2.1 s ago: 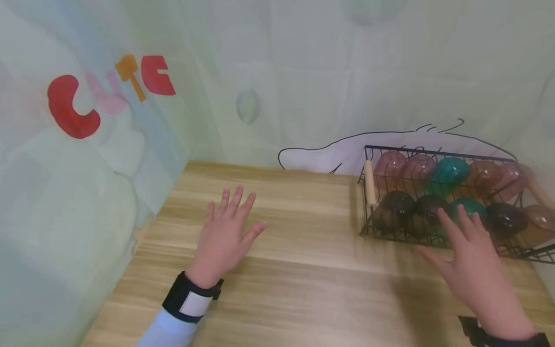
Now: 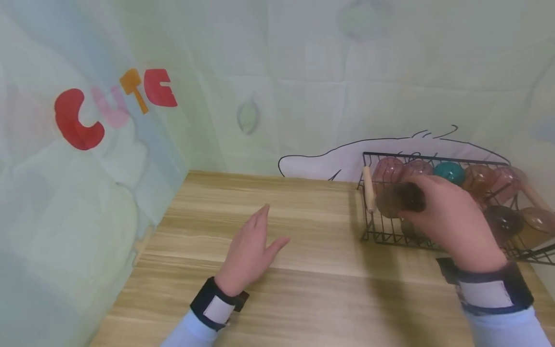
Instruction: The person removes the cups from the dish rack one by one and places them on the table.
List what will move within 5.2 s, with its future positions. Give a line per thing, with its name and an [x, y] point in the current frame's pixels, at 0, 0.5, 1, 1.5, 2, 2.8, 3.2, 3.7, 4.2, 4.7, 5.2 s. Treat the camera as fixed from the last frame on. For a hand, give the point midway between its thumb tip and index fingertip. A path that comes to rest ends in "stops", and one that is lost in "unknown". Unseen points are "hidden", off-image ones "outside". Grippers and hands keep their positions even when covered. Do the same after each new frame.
dark smoky glass cup: [400, 200] [358, 203] [325, 214] [317, 220] [316, 216] [233, 179] [203, 181] [200, 185] stops
left hand: [268, 219] [271, 213] [292, 215] [294, 212] [294, 210] [218, 175] [189, 175] stops
right hand: [388, 199] [354, 205] [321, 222] [312, 228] [312, 226] [386, 202] [403, 204] [403, 207] stops

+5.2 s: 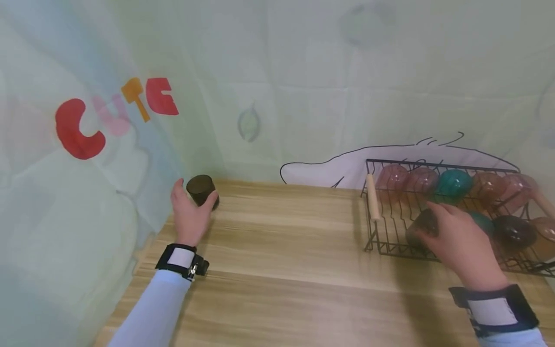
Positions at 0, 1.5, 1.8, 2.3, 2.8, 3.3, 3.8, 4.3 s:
dark smoky glass cup: [424, 227] [409, 208] [379, 210] [341, 216] [328, 221] [326, 222] [325, 220] [309, 207]
left hand: [190, 184] [278, 224] [282, 223] [295, 219] [300, 215] [299, 213] [297, 211] [283, 201]
right hand: [408, 218] [396, 203] [371, 206] [336, 217] [324, 227] [323, 228] [324, 228] [333, 225]

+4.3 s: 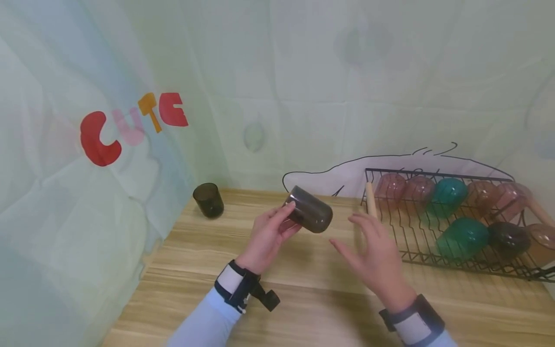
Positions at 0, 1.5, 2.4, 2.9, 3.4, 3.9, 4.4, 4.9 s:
dark smoky glass cup: [309, 209] [244, 199] [240, 201] stops
teal glass cup: [462, 239] [462, 239] [462, 239] [462, 239] [462, 239] [462, 239] [462, 239] [448, 233]
left hand: [284, 205] [234, 194] [229, 197] [229, 197] [230, 196] [258, 203] [280, 223] unknown
right hand: [331, 228] [386, 214] [379, 217] unknown

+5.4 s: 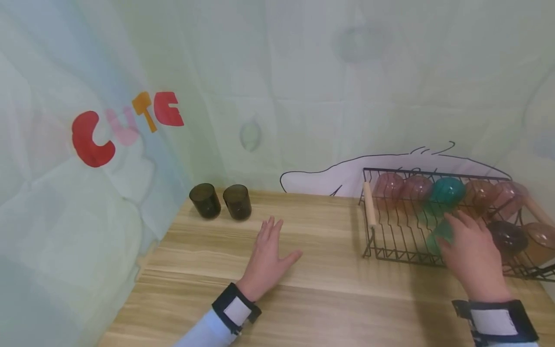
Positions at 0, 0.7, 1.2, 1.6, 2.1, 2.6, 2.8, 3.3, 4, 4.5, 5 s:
teal glass cup: [442, 237] [430, 219] [398, 202] [360, 209] [339, 218] [334, 218] [333, 219] [319, 215] [287, 201] [275, 199] [270, 204]
right hand: [428, 226] [426, 209] [400, 199] [365, 205] [342, 213] [337, 214] [335, 216] [332, 221] [365, 214] [384, 218] [383, 218]

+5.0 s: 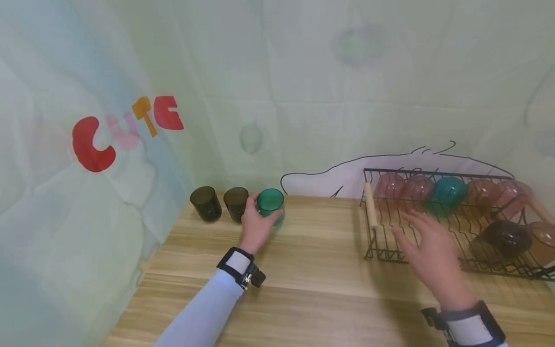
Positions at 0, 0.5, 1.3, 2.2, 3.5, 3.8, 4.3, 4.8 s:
dark gray glass cup: [500, 242] [500, 242] [500, 242] [500, 242] [488, 238] [488, 237] [481, 241] [452, 218]
left hand: [261, 201] [262, 201] [261, 201] [262, 211] [281, 230] stops
right hand: [384, 219] [385, 219] [385, 220] [409, 216] [463, 227] [471, 231] [473, 227] [448, 207]

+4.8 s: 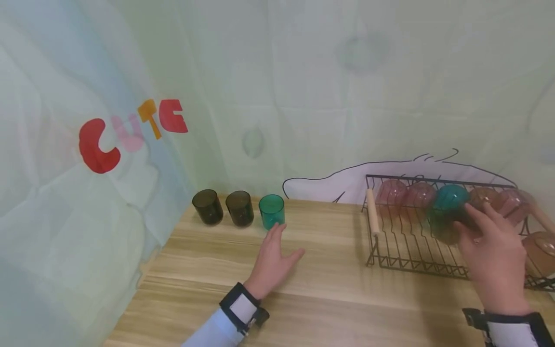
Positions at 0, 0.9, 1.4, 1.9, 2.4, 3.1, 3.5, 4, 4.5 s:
dark gray glass cup: [454, 225] [350, 217] [337, 221] [334, 222] [321, 216] [308, 210] stops
left hand: [284, 234] [292, 217] [304, 218] [306, 218] [301, 208] [299, 205] stops
right hand: [451, 214] [357, 211] [342, 215] [338, 218] [335, 223] [361, 221] stops

